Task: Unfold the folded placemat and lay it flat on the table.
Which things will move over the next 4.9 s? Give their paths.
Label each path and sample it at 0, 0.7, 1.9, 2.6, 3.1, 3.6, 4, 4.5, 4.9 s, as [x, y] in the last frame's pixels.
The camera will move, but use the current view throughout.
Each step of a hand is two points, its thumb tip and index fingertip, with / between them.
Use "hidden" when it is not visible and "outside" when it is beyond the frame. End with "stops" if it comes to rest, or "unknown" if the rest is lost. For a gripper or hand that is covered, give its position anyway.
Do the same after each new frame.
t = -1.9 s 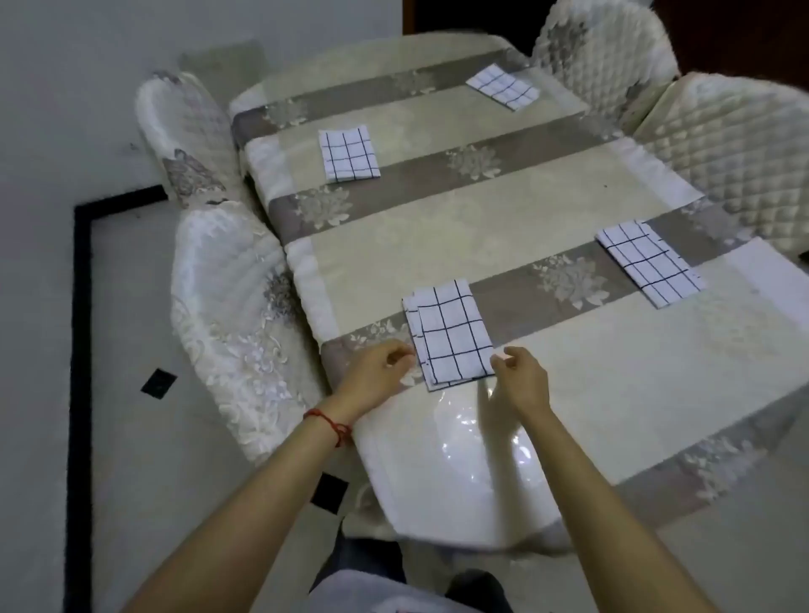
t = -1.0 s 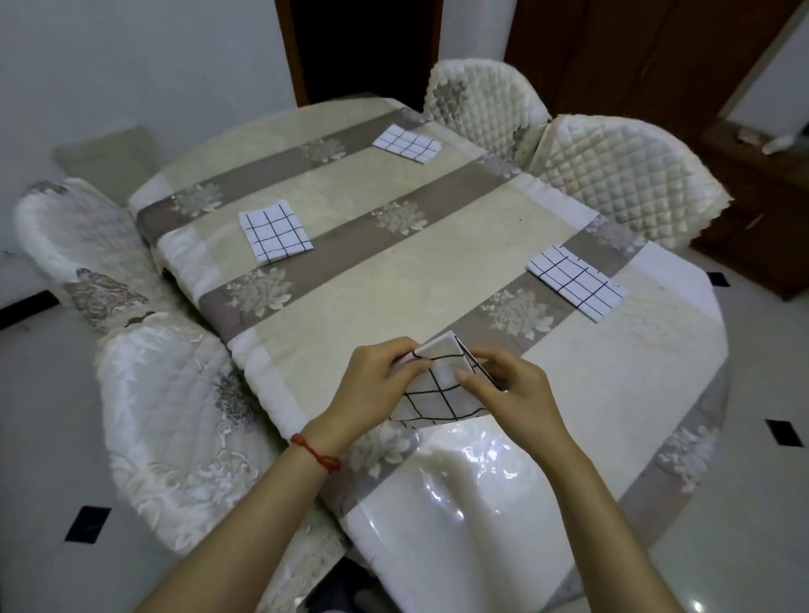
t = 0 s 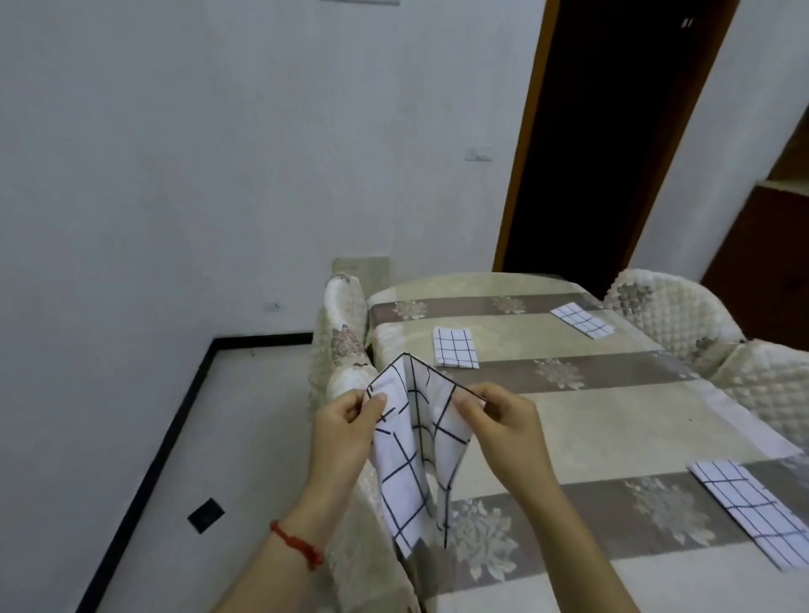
white grid-pattern placemat: [417, 449] [254, 357] [377, 277] [409, 266] [410, 272] [438, 277] [446, 299] [452, 311] [496, 321]
left hand: [382, 393]/[380, 420] [288, 290]/[286, 306] [385, 235]/[392, 236] [423, 236]/[425, 235] [434, 221]/[442, 210] [474, 218]/[468, 230] [477, 231]/[478, 212] [492, 274]/[487, 277] [512, 283]/[507, 283]
right hand: [453, 392]/[449, 411] [276, 289]/[277, 281] [395, 234]/[402, 238] [429, 234]/[431, 238] [463, 231]/[454, 221] [488, 290]/[489, 304] [509, 280]/[496, 292] [498, 270]/[492, 278] [558, 306]/[552, 313]

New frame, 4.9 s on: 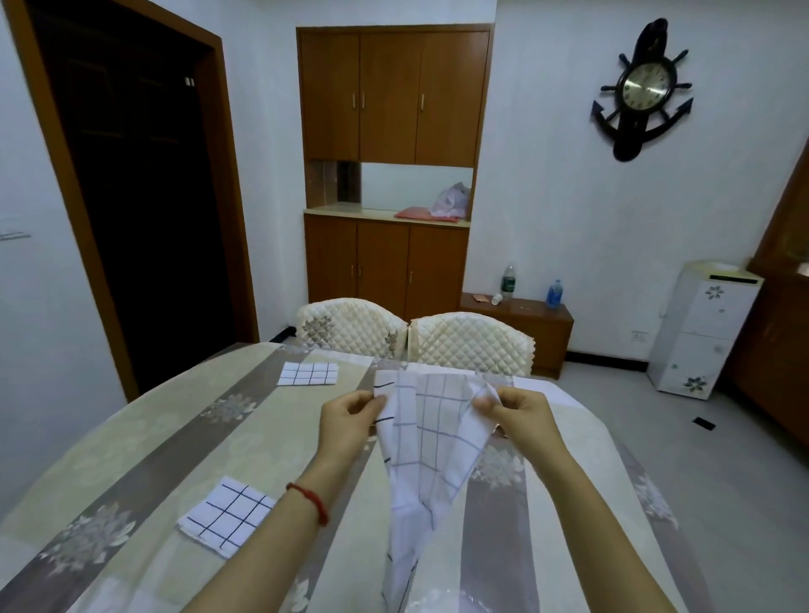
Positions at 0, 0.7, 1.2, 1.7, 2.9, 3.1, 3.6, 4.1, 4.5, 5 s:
white grid-pattern placemat: [427, 455] [467, 400] [481, 457] [486, 533] [492, 552] [492, 552] [489, 586] [491, 593] [490, 596] [496, 598]
left hand: [384, 397]/[389, 402] [371, 327]/[369, 327] [356, 450]/[372, 444] [349, 559]/[370, 551] [405, 529]/[379, 520] [394, 526]/[384, 532] [378, 553]/[363, 553] [384, 554]/[366, 535] [477, 565]/[469, 555] [503, 536]/[496, 521]
right hand: [472, 394]/[470, 403] [593, 342]/[589, 343] [639, 505]/[630, 483] outside/[623, 609] [605, 570]/[636, 568] [622, 576]/[626, 588] outside outside/[645, 610] [511, 576]/[513, 555] [509, 529]/[504, 510]

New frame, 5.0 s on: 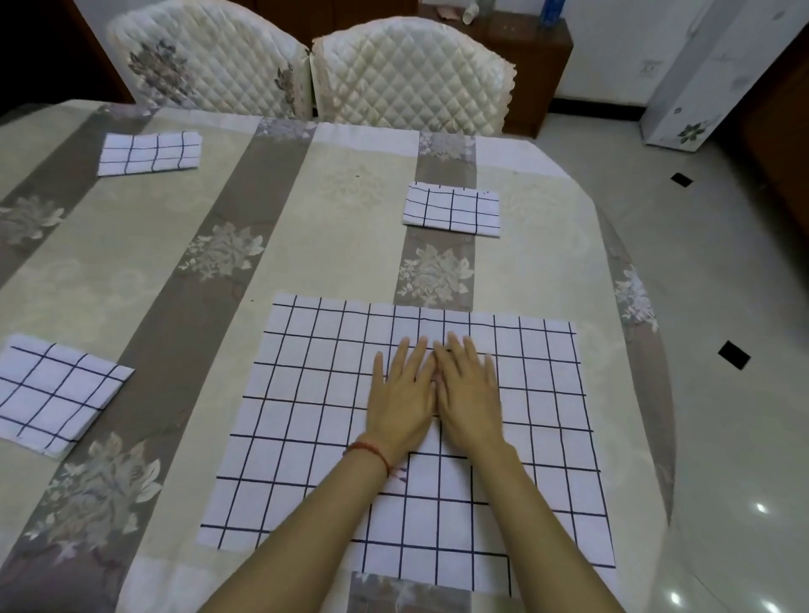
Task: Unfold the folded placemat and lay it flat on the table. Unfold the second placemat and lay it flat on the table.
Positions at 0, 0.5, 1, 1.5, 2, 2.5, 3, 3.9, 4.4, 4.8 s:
white grid-pattern placemat: [423, 430] [419, 430] [409, 433] [398, 411] stops
white grid-pattern placemat: [53, 393] [53, 393] [53, 393] [53, 393] [58, 386] [26, 411] outside outside outside outside
left hand: [433, 378]/[429, 353] [401, 395]/[391, 364] [314, 413]/[294, 378] [59, 383]/[67, 361] [42, 374]/[58, 341] [13, 360]/[42, 364] outside outside outside outside
right hand: [440, 374]/[440, 341] [476, 401]/[490, 370] [482, 431]/[508, 403] [144, 402]/[168, 370] [103, 378]/[119, 366] [19, 372]/[25, 365] outside outside outside outside

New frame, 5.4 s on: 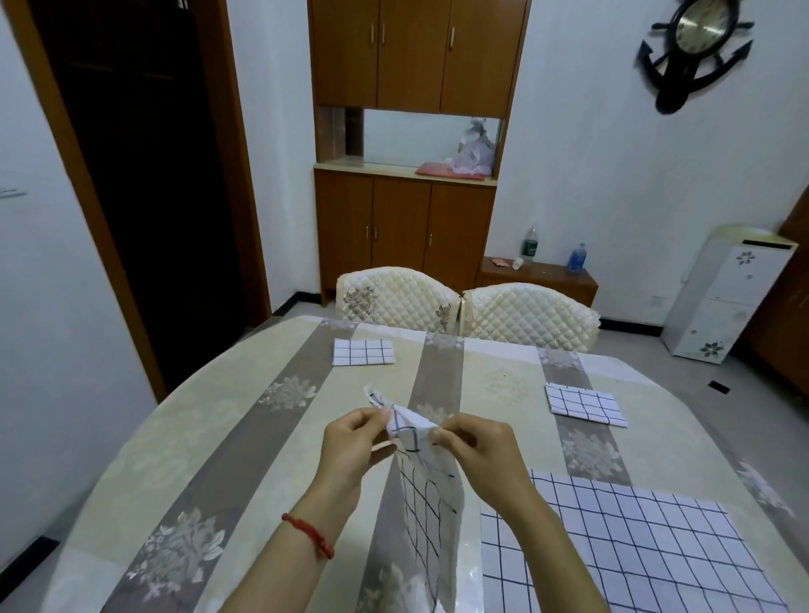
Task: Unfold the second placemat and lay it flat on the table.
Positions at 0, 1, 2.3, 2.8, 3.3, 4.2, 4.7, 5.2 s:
white grid-pattern placemat: [425, 493] [392, 472] [424, 524] [407, 495] [367, 418] [323, 404] [322, 466] [326, 475]
left hand: [388, 407]/[399, 419] [374, 354]/[360, 380] [408, 416]/[427, 420] [319, 392]/[326, 399] [257, 317]/[264, 322] [202, 403]/[202, 406] [187, 512]/[183, 513] [206, 522]/[190, 518]
right hand: [431, 431]/[432, 443] [487, 433]/[495, 459] [432, 421]/[422, 432] [497, 381]/[489, 394] [503, 320]/[496, 328] [477, 469]/[469, 467] [459, 550]/[453, 549] [443, 550]/[451, 565]

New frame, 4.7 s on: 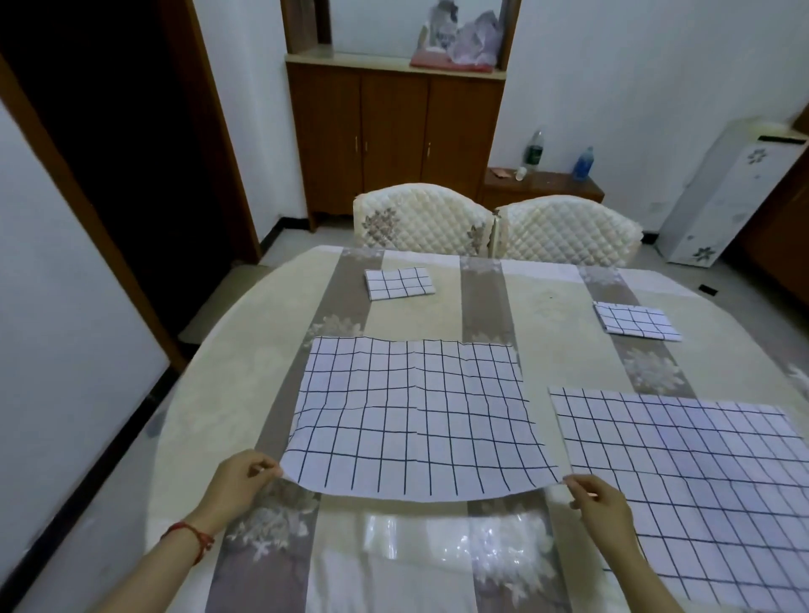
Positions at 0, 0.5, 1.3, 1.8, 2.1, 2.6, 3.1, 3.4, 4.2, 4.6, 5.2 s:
white grid-pattern placemat: [416, 415] [413, 421] [422, 437] [411, 456] [407, 460] [409, 462] [410, 458] [406, 454] [403, 451] [405, 453] [404, 459]
left hand: [277, 474]/[278, 477] [296, 479]/[275, 476] [289, 489]/[288, 484] [274, 503]/[271, 511] [259, 514]/[258, 518] [260, 514]/[257, 515] [330, 485]/[325, 460] [402, 460]/[405, 439] [383, 399]/[372, 377] [416, 447]/[417, 435] [336, 436]/[321, 423]
right hand: [569, 481]/[562, 481] [549, 482]/[555, 493] [571, 530]/[566, 540] [557, 558]/[557, 565] [556, 570]/[554, 577] [557, 573]/[557, 582] [490, 487]/[500, 471] [414, 443]/[414, 435] [456, 404]/[467, 385] [422, 433]/[428, 418] [457, 442]/[468, 423]

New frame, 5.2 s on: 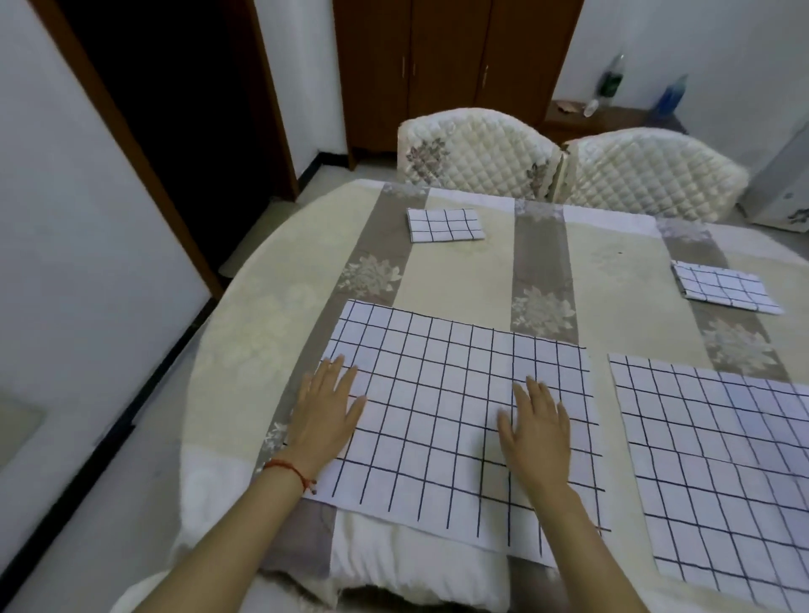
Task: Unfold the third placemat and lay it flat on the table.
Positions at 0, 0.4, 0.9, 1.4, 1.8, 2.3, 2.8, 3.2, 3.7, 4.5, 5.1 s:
white grid-pattern placemat: [442, 420] [386, 389] stops
left hand: [369, 387]/[353, 370] [167, 479]/[163, 447] outside outside outside outside [86, 233]/[82, 235] [149, 207]/[147, 209] [233, 158]/[232, 159] [366, 129]/[368, 136] [436, 83]/[437, 87]
right hand: [502, 406]/[515, 385] [329, 438]/[330, 402] outside [38, 581]/[62, 560] [78, 466]/[99, 462] [126, 351]/[121, 350] [210, 313]/[216, 322] [260, 221]/[255, 222] [304, 193]/[307, 202] [366, 162]/[371, 166] [374, 142]/[381, 139]

